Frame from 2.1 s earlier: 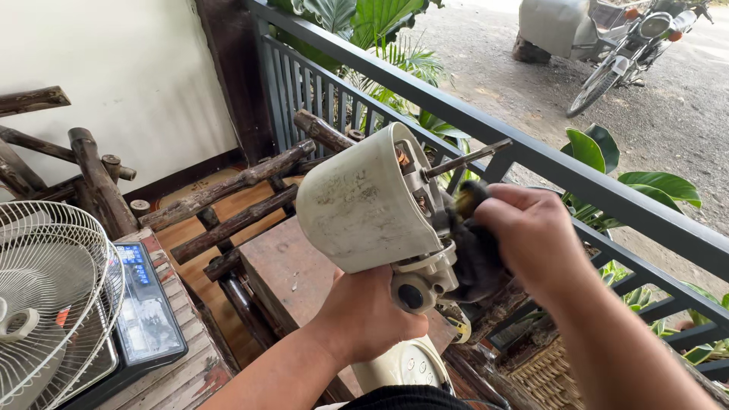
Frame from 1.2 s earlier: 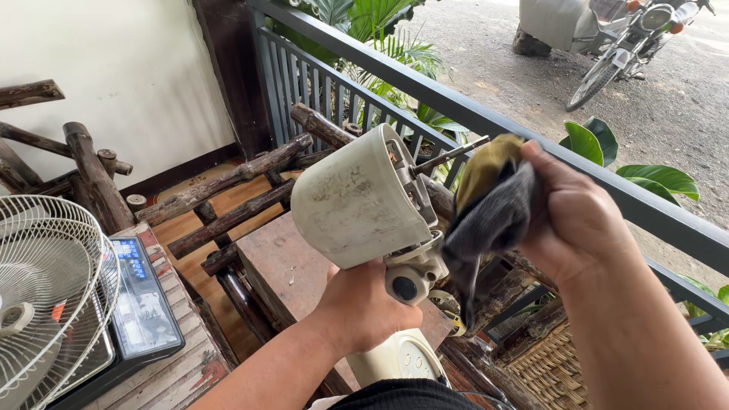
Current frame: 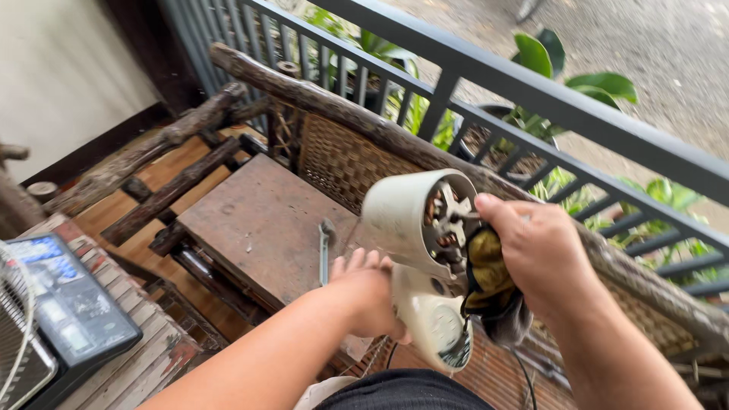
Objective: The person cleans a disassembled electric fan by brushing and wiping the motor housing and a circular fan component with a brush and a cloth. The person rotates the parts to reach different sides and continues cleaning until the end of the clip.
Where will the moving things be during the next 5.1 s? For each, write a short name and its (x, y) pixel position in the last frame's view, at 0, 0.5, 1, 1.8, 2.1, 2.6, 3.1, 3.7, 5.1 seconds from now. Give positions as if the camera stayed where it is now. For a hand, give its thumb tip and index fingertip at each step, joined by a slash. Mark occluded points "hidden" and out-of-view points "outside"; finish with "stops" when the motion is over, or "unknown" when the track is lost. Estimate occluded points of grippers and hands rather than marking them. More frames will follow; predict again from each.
cream fan motor housing with stand: (415, 219) (486, 310) (449, 321) (415, 331) stops
dark grey and yellow cloth: (492, 282) (526, 359) (468, 359) (392, 252) (382, 225) (365, 210) (357, 212) (345, 195) (188, 166)
round beige slotted motor cover: (415, 246) (415, 246) (415, 246) (415, 246) (415, 246) (422, 238) (432, 235) (365, 154) (199, 115)
grey cleaning brush: (325, 251) (325, 251) (325, 251) (325, 251) (325, 251) (325, 251) (325, 251) (325, 251) (318, 237)
yellow and black screwdriver: hidden hidden hidden hidden (367, 233) (356, 229) (352, 231) (308, 158) (294, 256)
left hand: (408, 340)/(387, 263) (380, 296)/(352, 250) (361, 286)/(331, 250) (386, 259)/(360, 217) (380, 229)/(376, 222) (362, 213)/(359, 210) (354, 213)/(351, 210) (329, 151)/(339, 170) (167, 122)/(189, 127)
right hand: (481, 197)/(470, 225) (515, 298)/(520, 313) (471, 321)/(481, 337) (405, 227)/(394, 228) (416, 222)/(411, 222) (425, 246)/(444, 240) (434, 238)/(452, 232) (365, 175)/(376, 157) (317, 266)/(326, 262)

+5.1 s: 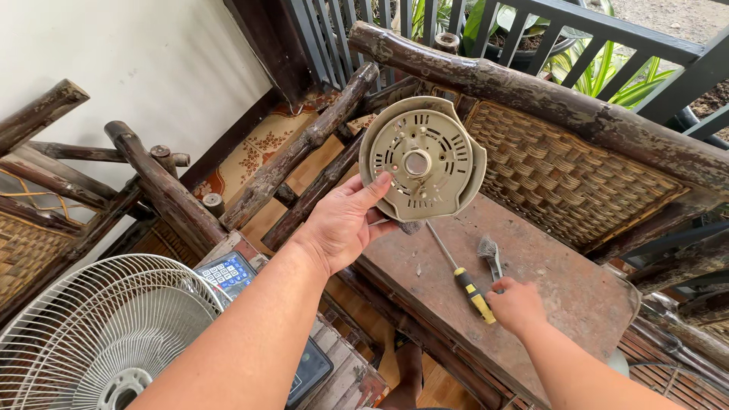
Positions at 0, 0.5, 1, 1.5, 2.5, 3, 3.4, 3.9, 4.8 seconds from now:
dark grey and yellow cloth: (408, 227) (423, 246) (455, 259) (483, 248) (509, 215) (494, 212) (560, 247) (609, 267) outside
round beige slotted motor cover: (420, 161) (443, 198) (494, 235) (526, 213) (543, 162) (510, 174) (591, 212) (650, 238) outside
grey cleaning brush: (493, 262) (533, 238) (542, 195) (565, 175) (659, 141) outside outside outside outside
left hand: (383, 175)/(398, 171) (424, 199)/(429, 196) (490, 220)/(494, 210) (519, 198)/(521, 189) (527, 163)/(523, 146) (515, 163)/(506, 161) (596, 203)/(587, 199) (655, 226)/(640, 221) outside
right hand: (490, 294)/(496, 287) (532, 256)/(540, 242) (554, 216)/(541, 188) (604, 195)/(584, 168) (684, 173)/(673, 146) outside outside outside/(699, 392) outside

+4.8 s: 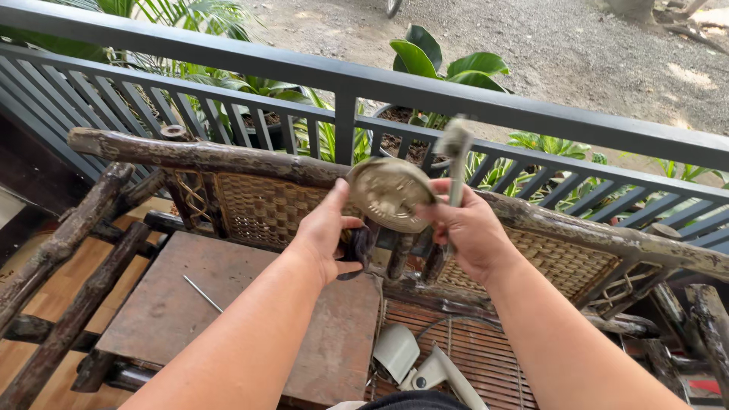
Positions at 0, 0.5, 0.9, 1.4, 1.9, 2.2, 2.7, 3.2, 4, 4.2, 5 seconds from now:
cream fan motor housing with stand: (395, 350) (395, 350) (395, 350) (399, 351) (410, 341) (415, 345) (457, 393) (419, 348) outside outside outside
dark grey and yellow cloth: (357, 247) hidden hidden hidden hidden hidden hidden outside outside outside outside
round beige slotted motor cover: (393, 195) (390, 238) (384, 261) (359, 280) (355, 289) (354, 292) (354, 302) (251, 377) outside outside outside
grey cleaning brush: (456, 171) (519, 263) (452, 376) (398, 371) (411, 364) (429, 374) (510, 397) (462, 278) outside hidden outside
left hand: (343, 184)/(353, 207) (374, 221)/(378, 217) (371, 242)/(376, 244) (348, 262)/(354, 265) (342, 271)/(347, 274) (342, 275)/(349, 275) (339, 282)/(345, 279) (217, 371)/(231, 352) outside outside outside
right hand: (419, 211)/(425, 193) (497, 250)/(482, 252) (451, 360)/(435, 358) (408, 362)/(401, 359) (424, 360)/(423, 355) (437, 363)/(436, 356) (488, 386)/(484, 376) (449, 323)/(439, 318) outside outside outside

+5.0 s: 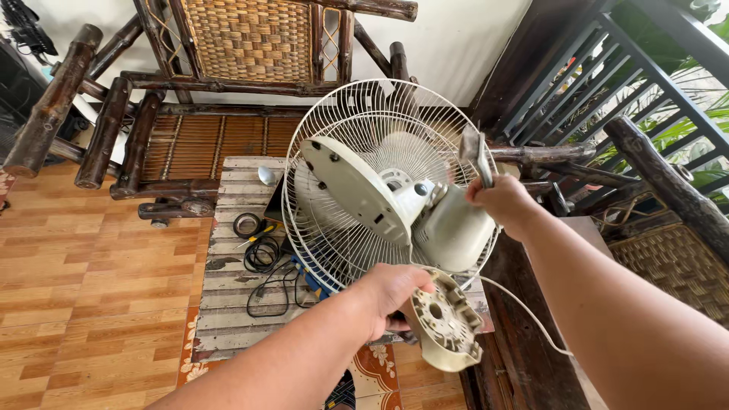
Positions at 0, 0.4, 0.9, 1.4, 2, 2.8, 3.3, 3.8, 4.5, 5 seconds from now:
dark grey and yellow cloth: (402, 328) (394, 320) outside outside hidden hidden hidden hidden hidden hidden
round beige slotted motor cover: (441, 317) (432, 301) (569, 299) outside outside outside outside outside outside outside
grey cleaning brush: (480, 162) (487, 158) (675, 256) outside outside outside outside outside outside outside
left hand: (431, 286)/(435, 286) (423, 273)/(427, 274) (567, 272)/(565, 274) outside outside outside outside outside outside outside
right hand: (472, 200)/(468, 197) (470, 191)/(463, 186) (658, 275)/(646, 285) outside outside outside outside outside outside outside

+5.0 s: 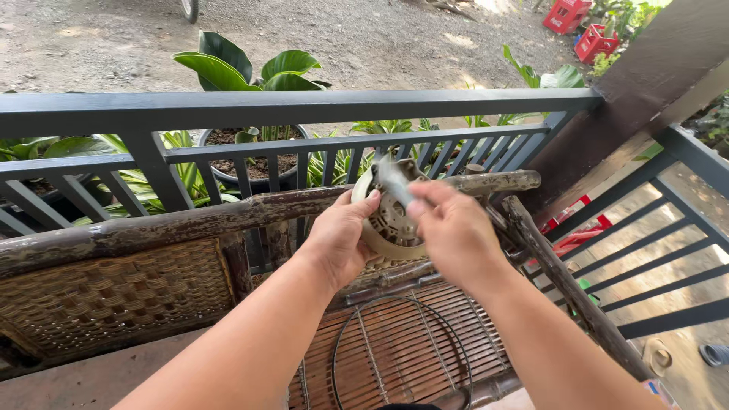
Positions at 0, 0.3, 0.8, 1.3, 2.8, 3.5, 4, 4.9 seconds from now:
dark grey and yellow cloth: hidden (382, 266) hidden hidden (335, 192) hidden hidden hidden
round beige slotted motor cover: (393, 212) (393, 203) (395, 202) (381, 214) (374, 200) (370, 233) (365, 213) (373, 203)
grey cleaning brush: (399, 188) (395, 189) (402, 171) (412, 196) (415, 214) (442, 201) (424, 207) (426, 200)
left hand: (370, 191)/(375, 185) (366, 188)/(374, 181) (362, 184)/(370, 177) (374, 187)/(372, 182) (387, 213)/(372, 201) (378, 204)/(372, 208) (366, 185)/(363, 188) (370, 180)/(367, 183)
right hand: (415, 203)/(411, 189) (411, 205)/(411, 199) (413, 186)/(408, 177) (415, 211)/(413, 189) (439, 225)/(436, 210) (453, 207)/(451, 194) (457, 218)/(456, 204) (450, 215)/(448, 201)

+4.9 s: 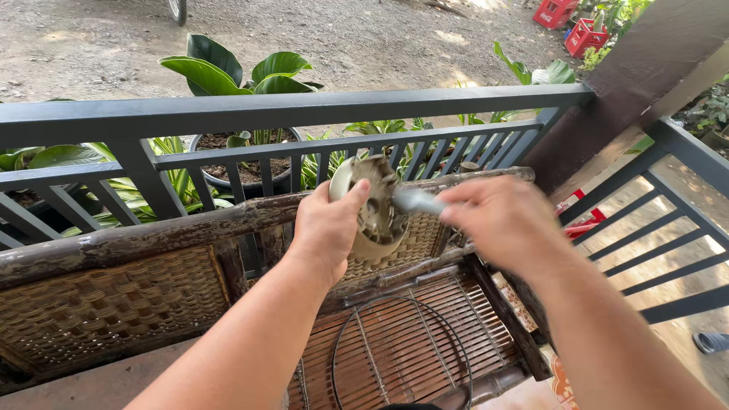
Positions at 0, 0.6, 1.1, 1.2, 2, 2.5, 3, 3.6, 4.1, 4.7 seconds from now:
dark grey and yellow cloth: hidden (354, 246) (362, 212) (362, 224) (365, 232) (366, 237) (365, 228) (394, 233) (453, 232) (448, 217)
round beige slotted motor cover: (370, 206) (373, 184) (366, 163) (364, 162) (364, 158) (359, 159) (351, 164) (394, 172) (406, 172) (355, 122)
grey cleaning brush: (424, 203) (421, 204) (399, 213) (403, 206) (429, 183) (391, 210) (471, 194) (457, 225) (417, 215) (363, 202)
left hand: (367, 183)/(365, 186) (374, 171)/(368, 173) (363, 153)/(363, 144) (353, 148)/(355, 138) (354, 157)/(353, 148) (334, 150)/(340, 147) (317, 154)/(329, 158) (349, 168)/(369, 175) (356, 156)/(382, 178) (324, 124)/(342, 134)
right hand: (448, 217)/(446, 203) (444, 215)/(441, 203) (423, 227)/(415, 219) (430, 228)/(422, 216) (434, 207)/(424, 204) (423, 225)/(414, 204) (488, 213)/(488, 192) (455, 231)/(454, 214) (458, 207)/(444, 205) (465, 212)/(448, 200)

